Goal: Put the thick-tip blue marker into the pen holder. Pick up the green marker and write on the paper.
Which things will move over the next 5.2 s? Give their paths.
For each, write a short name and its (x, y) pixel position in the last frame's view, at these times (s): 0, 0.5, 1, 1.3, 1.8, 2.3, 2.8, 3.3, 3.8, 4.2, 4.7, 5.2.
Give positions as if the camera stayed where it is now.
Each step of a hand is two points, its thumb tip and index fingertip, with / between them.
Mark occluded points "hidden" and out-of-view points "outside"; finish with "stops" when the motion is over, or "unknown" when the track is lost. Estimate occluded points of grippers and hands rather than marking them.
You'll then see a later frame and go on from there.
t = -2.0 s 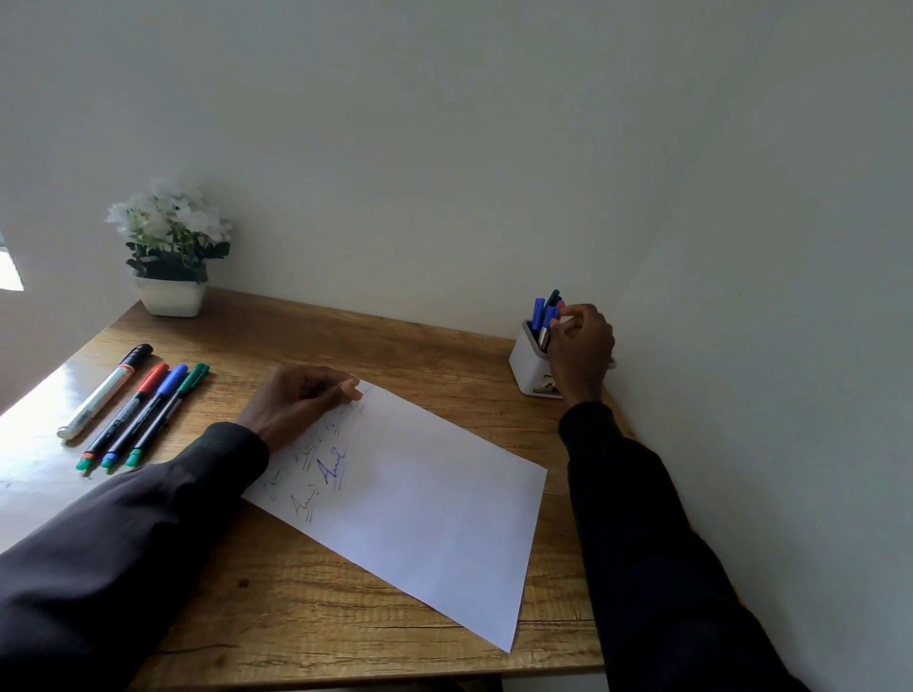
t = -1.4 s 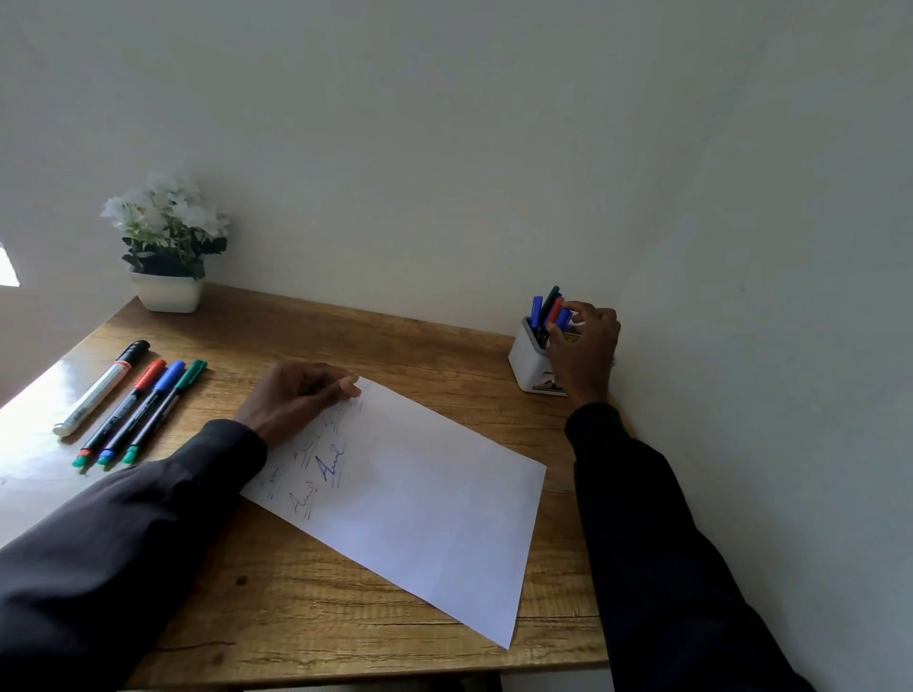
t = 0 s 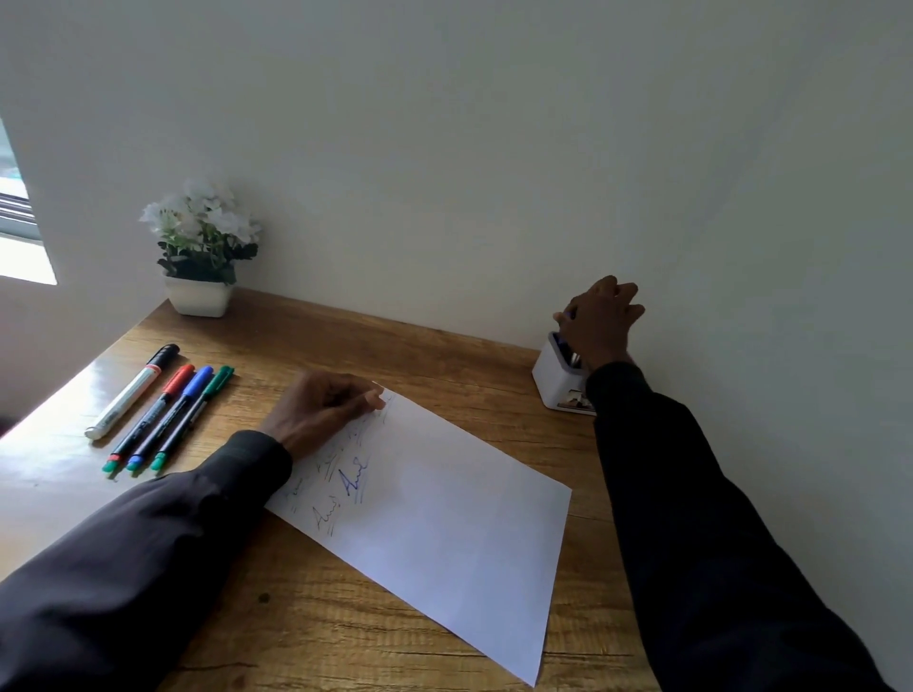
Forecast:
green marker: (193, 417) (193, 417) (193, 417) (193, 417) (193, 417) (193, 417) (193, 417) (193, 417) (210, 432) (336, 357) (394, 394) (497, 364)
green marker cap: (218, 381) (218, 381) (218, 381) (218, 381) (218, 381) (218, 381) (218, 381) (218, 381) (296, 383) (357, 384) (348, 391) (315, 372)
left hand: (375, 394)/(384, 392) (376, 396)/(383, 390) (373, 395)/(382, 391) (376, 394)/(383, 389) (375, 396)/(383, 391) (372, 386)/(377, 389) (303, 408)/(309, 405) (152, 420)/(166, 404) (139, 423)/(154, 407) (253, 401)/(259, 384) (361, 407)/(363, 388) (304, 373)/(310, 378)
right hand: (559, 313)/(579, 321) (582, 282)/(590, 290) (574, 285)/(580, 294) (559, 306)/(570, 307) (573, 299)/(583, 291) (521, 365)/(524, 355) (401, 412)/(398, 404) (259, 411)/(232, 397) (240, 422)/(221, 410) (342, 365)/(336, 348) (379, 371)/(385, 395) (477, 352)/(445, 355)

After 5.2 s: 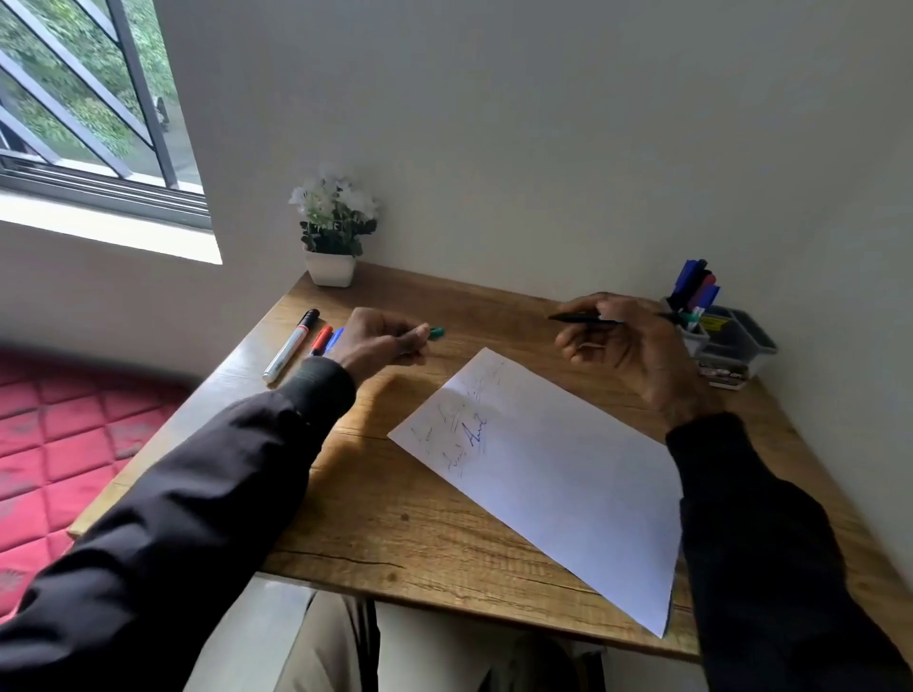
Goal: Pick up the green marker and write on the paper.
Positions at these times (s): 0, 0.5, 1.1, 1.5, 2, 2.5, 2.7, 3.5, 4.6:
green marker: (616, 321) (546, 366) (539, 370) stops
green marker cap: (431, 334) (456, 361) stops
left hand: (425, 333)/(430, 337) (459, 364)/(466, 357) stops
right hand: (592, 311)/(557, 315) (517, 382)/(514, 387) (508, 388)/(514, 394) (513, 383)/(516, 392) (510, 381)/(513, 388) (505, 381)/(507, 390) (511, 384)/(513, 393) (504, 378)/(506, 386) (513, 385)/(515, 393)

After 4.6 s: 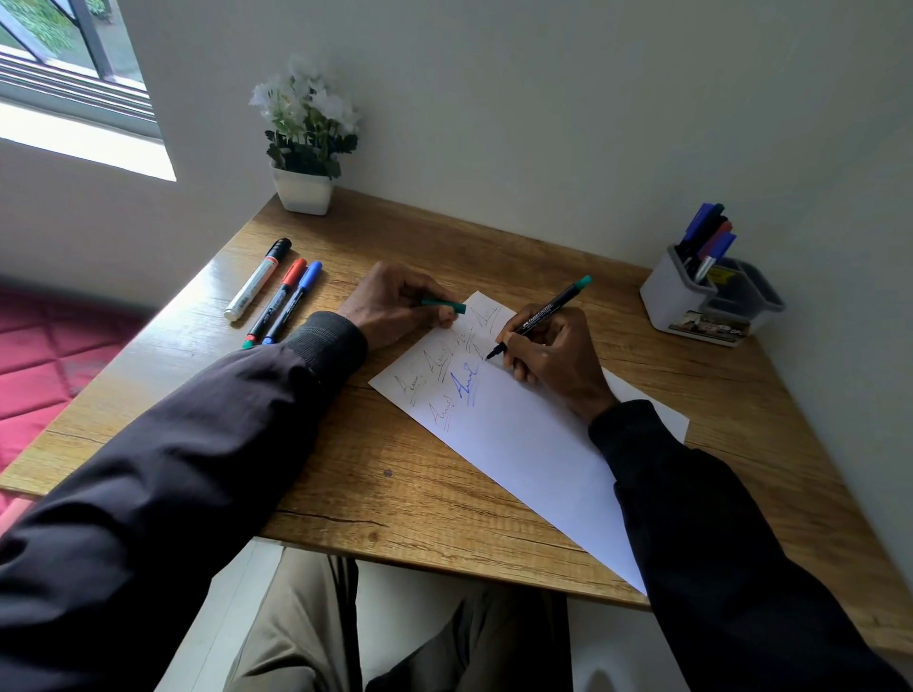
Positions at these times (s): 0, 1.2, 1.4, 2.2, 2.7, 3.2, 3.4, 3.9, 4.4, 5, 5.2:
green marker: (539, 317) (541, 313) (544, 312) (550, 304) (550, 310) (564, 305) (555, 314) (558, 321) (551, 315) (547, 321) (541, 328)
right hand: (508, 334)/(509, 342) (510, 330)/(510, 339) (511, 326)/(511, 337) (518, 317)/(517, 330) (513, 324)/(513, 333) (528, 313)/(525, 322) (513, 317)/(513, 325) (508, 334)/(505, 332) (504, 340)/(509, 345) (498, 348)/(497, 350) (498, 362)/(495, 365)

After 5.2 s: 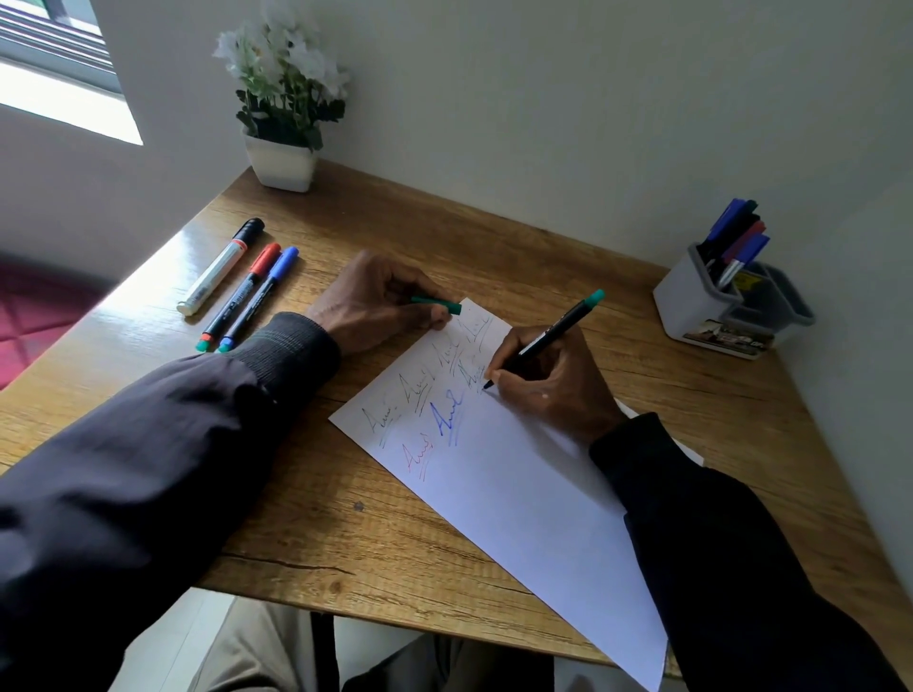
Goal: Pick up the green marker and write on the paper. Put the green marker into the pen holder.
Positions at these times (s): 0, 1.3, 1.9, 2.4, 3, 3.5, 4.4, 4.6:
green marker: (545, 338) (589, 301) (564, 319) (542, 322) (508, 296) (569, 281) (827, 233) (819, 233)
green marker cap: (441, 304) (450, 298) (456, 295) (473, 317) (464, 291) (537, 262) (866, 200) (857, 200)
left hand: (441, 307)/(447, 299) (446, 302)/(454, 292) (449, 294)/(454, 298) (464, 318)/(473, 320) (469, 299)/(473, 293) (467, 333)/(471, 293) (459, 321)/(467, 303) (457, 321)/(467, 303)
right hand: (494, 374)/(490, 378) (527, 306)/(525, 307) (534, 297)/(515, 298) (506, 311)/(502, 314) (550, 280)/(531, 295) (564, 286)/(560, 274) (808, 230)/(808, 238) (799, 229)/(799, 241)

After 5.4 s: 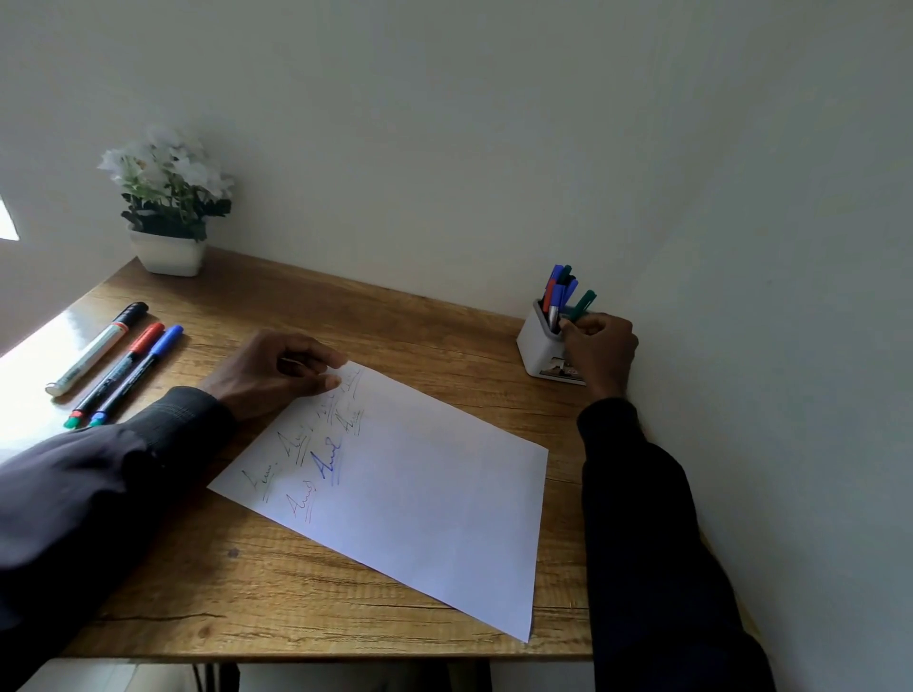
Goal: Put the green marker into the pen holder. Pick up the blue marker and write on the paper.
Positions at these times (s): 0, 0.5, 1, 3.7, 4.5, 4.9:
slim blue marker with black barrel: (138, 374) (138, 374) (138, 374) (460, 307) (428, 356) (442, 343)
blue marker cap: (167, 340) (167, 340) (167, 340) (314, 346) (338, 355) (335, 364)
white sheet of paper: (401, 487) (401, 487) (401, 487) (449, 475) (412, 487) (382, 497)
left hand: (334, 379)/(343, 362) (332, 376)/(341, 361) (318, 366)/(327, 357) (305, 349)/(311, 352) (332, 359)/(335, 358) (328, 368)/(327, 365)
right hand: (566, 326)/(570, 324) (586, 321)/(590, 318) (470, 340)/(472, 339) (437, 298)/(401, 305) (416, 342)/(391, 347) (407, 339)/(394, 338)

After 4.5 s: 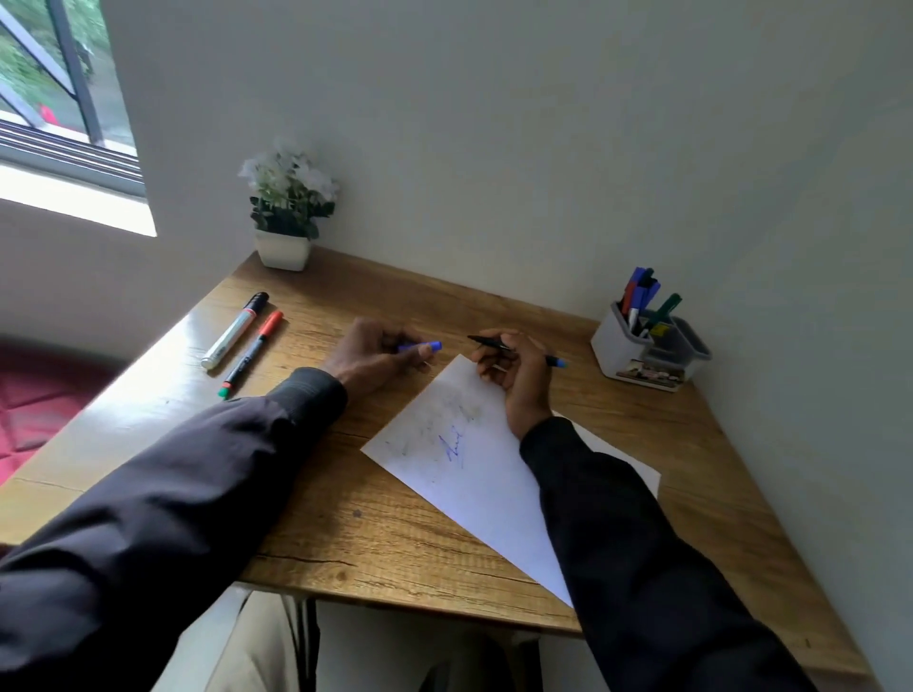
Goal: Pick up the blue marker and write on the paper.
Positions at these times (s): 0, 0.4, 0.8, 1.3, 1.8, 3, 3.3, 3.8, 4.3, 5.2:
slim blue marker with black barrel: (516, 351) (530, 339) (498, 359) (502, 362) (505, 360) (503, 360) (506, 358) (506, 354) stops
white sheet of paper: (506, 471) (478, 478) stops
right hand: (504, 338)/(481, 341) (496, 334)/(484, 333) (462, 371)/(463, 373) (467, 379)/(469, 383) (468, 375)/(472, 381) (468, 373)/(472, 380) (469, 371)/(472, 377) (473, 366)/(475, 372) (469, 361)/(472, 363) (470, 369)/(473, 369)

